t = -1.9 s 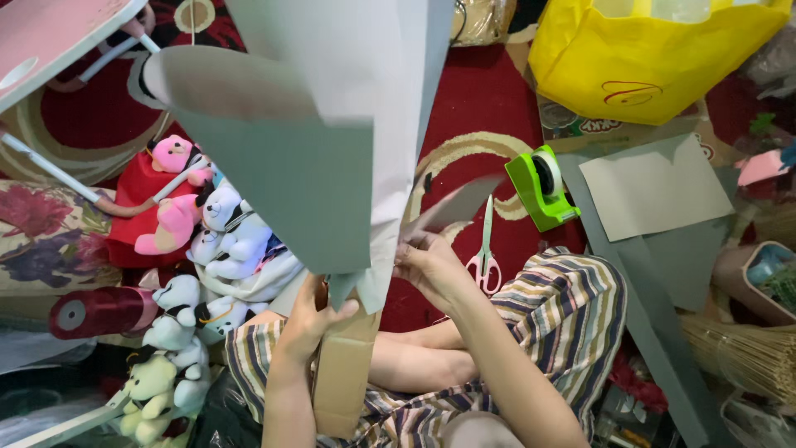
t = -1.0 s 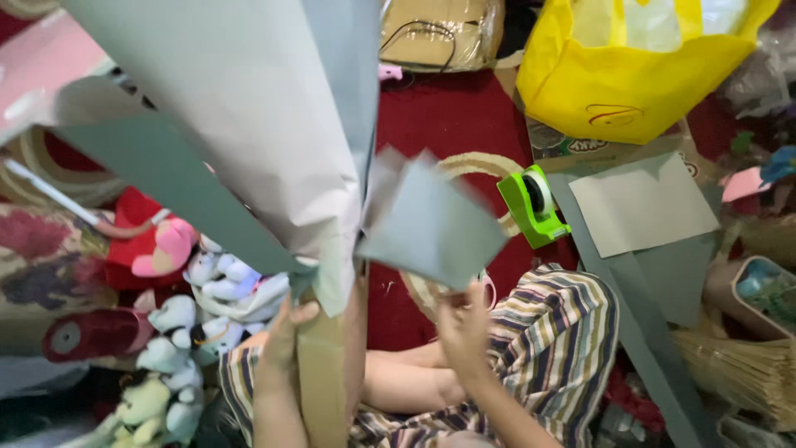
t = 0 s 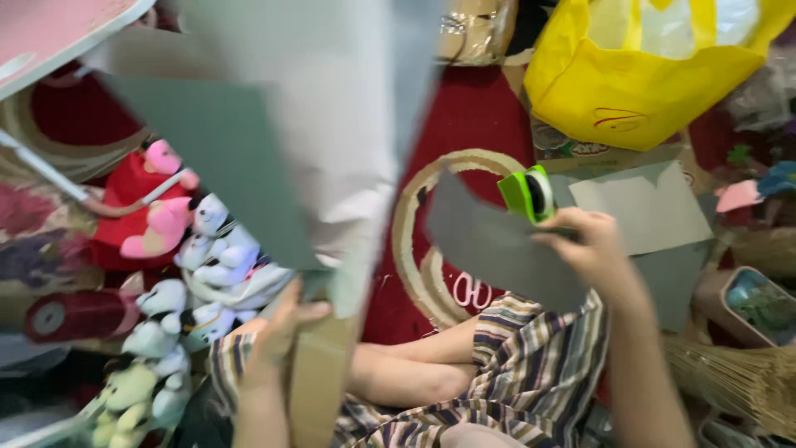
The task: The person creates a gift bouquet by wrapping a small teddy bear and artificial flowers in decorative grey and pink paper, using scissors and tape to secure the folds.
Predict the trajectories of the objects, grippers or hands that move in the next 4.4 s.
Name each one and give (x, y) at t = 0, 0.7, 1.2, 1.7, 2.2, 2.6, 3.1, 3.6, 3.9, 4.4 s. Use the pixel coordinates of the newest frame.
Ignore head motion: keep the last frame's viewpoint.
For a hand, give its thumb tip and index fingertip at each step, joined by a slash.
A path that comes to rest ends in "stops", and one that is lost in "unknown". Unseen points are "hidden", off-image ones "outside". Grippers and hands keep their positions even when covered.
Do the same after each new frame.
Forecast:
teddy bear and flower bouquet with cardboard base: (317, 187) (405, 179) (406, 191) (398, 193) (397, 191) (398, 190) (399, 194) (391, 196) stops
grey wrapping paper sheet: (498, 246) (686, 210) (673, 196) stops
grey wrapping paper sheet: (305, 285) (305, 285) (305, 285) (305, 285) (305, 285) (305, 285) (305, 285) (330, 261) (325, 274) (385, 306)
left hand: (327, 309)/(329, 265) (434, 232)/(382, 213) (431, 248)/(381, 221) (425, 259)/(395, 233) (426, 253)/(392, 230) (425, 253)/(393, 231) (433, 257)/(392, 241) (344, 307)/(316, 253) (312, 284)/(305, 265) (459, 376)/(448, 320)
right hand: (535, 241)/(532, 234) (695, 252)/(725, 252) (531, 176)/(531, 161) (487, 139)/(486, 141) (492, 149)/(478, 145) (490, 143)/(478, 147) (514, 135)/(516, 129) (473, 284)/(473, 276) (449, 306)/(446, 295) (431, 304)/(465, 290)

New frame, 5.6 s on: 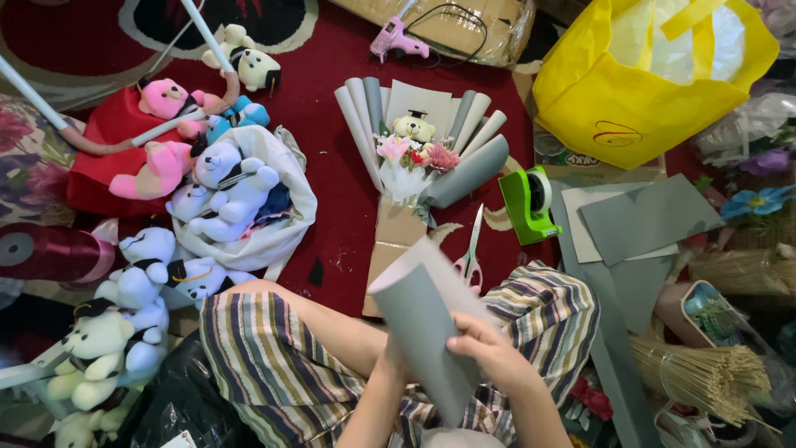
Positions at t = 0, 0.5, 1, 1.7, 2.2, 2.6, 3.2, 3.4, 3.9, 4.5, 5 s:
grey wrapping paper sheet: (429, 324) (471, 288) (465, 291) (494, 329) (460, 300) (413, 293) (418, 307) (422, 308) (406, 288) (402, 263) (391, 273)
left hand: (407, 294)/(454, 298) (390, 302)/(397, 294) (377, 289)/(372, 274) (440, 350)/(428, 261) (419, 296)/(429, 287) (404, 298)/(421, 282) (409, 295)/(408, 279) (413, 299)/(401, 280) (402, 286)/(397, 261) (405, 316)/(407, 303) (390, 322)/(395, 311)
right hand: (448, 342)/(429, 324) (550, 281)/(556, 279) (535, 283)/(537, 251) (518, 310)/(498, 311) (523, 236)/(540, 196) (452, 298)/(452, 261) (436, 347)/(420, 308) (433, 345)/(422, 298) (420, 359)/(408, 326) (407, 329)/(404, 309) (394, 330)/(394, 315)

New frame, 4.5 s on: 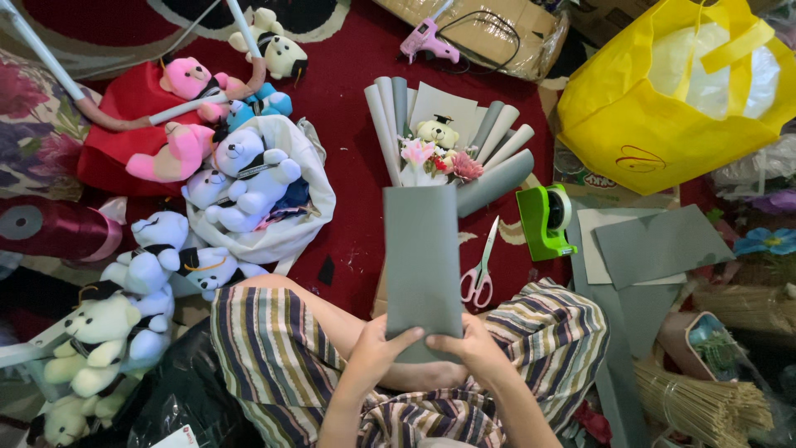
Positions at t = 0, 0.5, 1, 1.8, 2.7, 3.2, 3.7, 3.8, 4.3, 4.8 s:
teddy bear and flower bouquet with cardboard base: (432, 164) (432, 164) (432, 164) (432, 164) (429, 176) (426, 176) (411, 152) stops
grey wrapping paper sheet: (422, 271) (409, 280) (400, 289) (370, 261) (342, 189) (359, 173) (359, 159) (367, 154) (373, 157) (384, 152)
left hand: (424, 327)/(424, 312) (409, 332)/(412, 320) (398, 338)/(404, 324) (392, 317)/(396, 309) (375, 229)/(376, 225) (379, 212)/(381, 207) (375, 196)/(378, 192) (384, 194)/(382, 189) stops
right hand: (425, 340)/(419, 317) (410, 339)/(408, 323) (403, 345)/(400, 330) (392, 313)/(397, 312) (419, 289)/(437, 284) (404, 285)/(410, 279) (420, 230)/(419, 219) (401, 215)/(406, 200) (392, 210)/(410, 206) (390, 199)/(396, 199)

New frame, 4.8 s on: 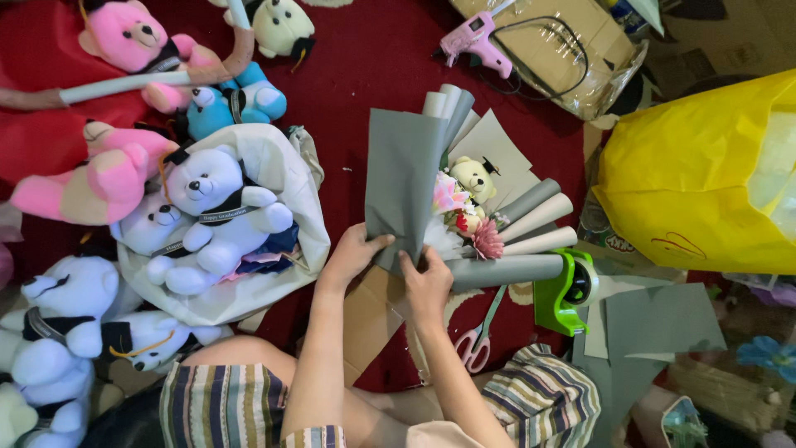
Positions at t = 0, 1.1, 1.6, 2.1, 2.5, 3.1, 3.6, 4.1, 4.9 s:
grey wrapping paper sheet: (402, 184) (389, 191) (377, 195) (373, 201) (375, 189) (382, 209) (373, 226) (385, 224) (371, 208)
left hand: (395, 236)/(397, 228) (395, 250)/(394, 250) (399, 253)/(391, 255) (397, 251)/(394, 254) (401, 255)/(395, 254) (407, 252)/(394, 259) stops
right hand: (402, 250)/(408, 248) (406, 251)/(405, 251) (412, 257)/(413, 253) (408, 250)/(415, 247) (414, 252)/(417, 246) (418, 252)/(421, 249) (333, 222)/(331, 185) (355, 232)/(373, 216) (329, 178)/(340, 154)

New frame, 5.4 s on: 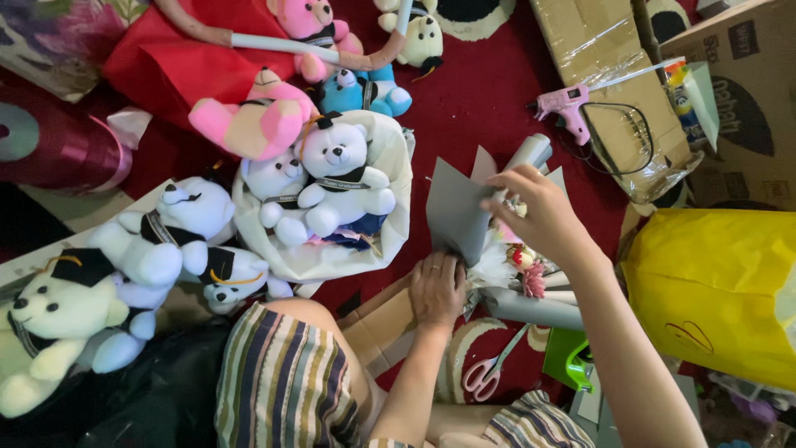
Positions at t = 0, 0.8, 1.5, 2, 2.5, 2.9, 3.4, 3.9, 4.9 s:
grey wrapping paper sheet: (458, 212) (473, 203) (483, 190) (489, 210) (468, 225) (459, 210) (455, 216) (511, 296) (534, 412)
left hand: (461, 263)/(455, 265) (461, 263)/(460, 266) (461, 264)/(456, 270) (461, 266)/(455, 269) (462, 267)/(453, 270) (462, 264)/(456, 269) (458, 267)/(454, 271) (481, 371)/(471, 344) outside/(488, 441)
right hand: (484, 207)/(483, 187) (511, 167)/(516, 148) (462, 254)/(454, 242) (460, 248)/(459, 236) (442, 230)/(433, 222) (476, 172)/(484, 157) (480, 282)/(483, 284) (486, 346)/(480, 334) outside

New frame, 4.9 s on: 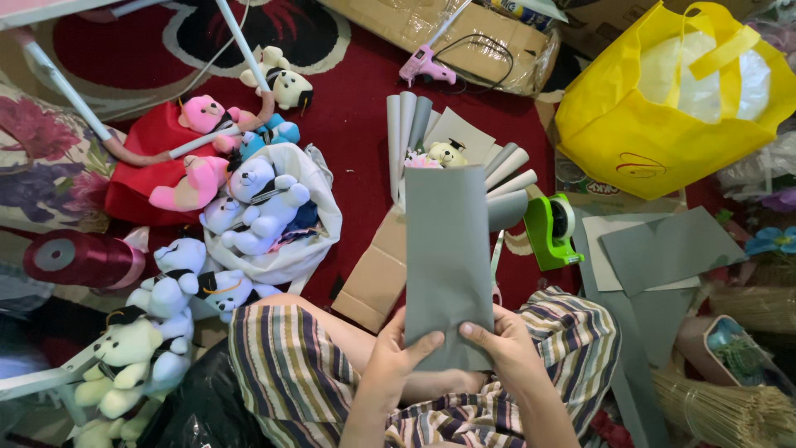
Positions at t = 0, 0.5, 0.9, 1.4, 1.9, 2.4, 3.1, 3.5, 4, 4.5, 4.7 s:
grey wrapping paper sheet: (448, 264) (429, 280) (430, 284) (347, 128) (389, 178) (380, 176) (380, 177) (373, 179) (372, 174) (377, 180) (378, 184)
left hand: (441, 334)/(432, 305) (431, 337)/(430, 318) (424, 301)/(404, 267) (382, 199)/(366, 180) (393, 210)/(388, 199) (393, 215)/(392, 216) (395, 220)/(393, 221) (398, 229)/(395, 226) (396, 216)/(394, 220) (404, 221)/(397, 227) (404, 223)/(399, 224)
right hand: (462, 326)/(454, 312) (451, 345)/(443, 324) (444, 308)/(437, 303) (392, 201)/(394, 184) (402, 224)/(405, 227) (406, 224)/(406, 222) (405, 224)/(404, 224) (407, 224)/(408, 221) (408, 219)/(405, 219) (415, 230)/(403, 222) (408, 152)/(395, 125)

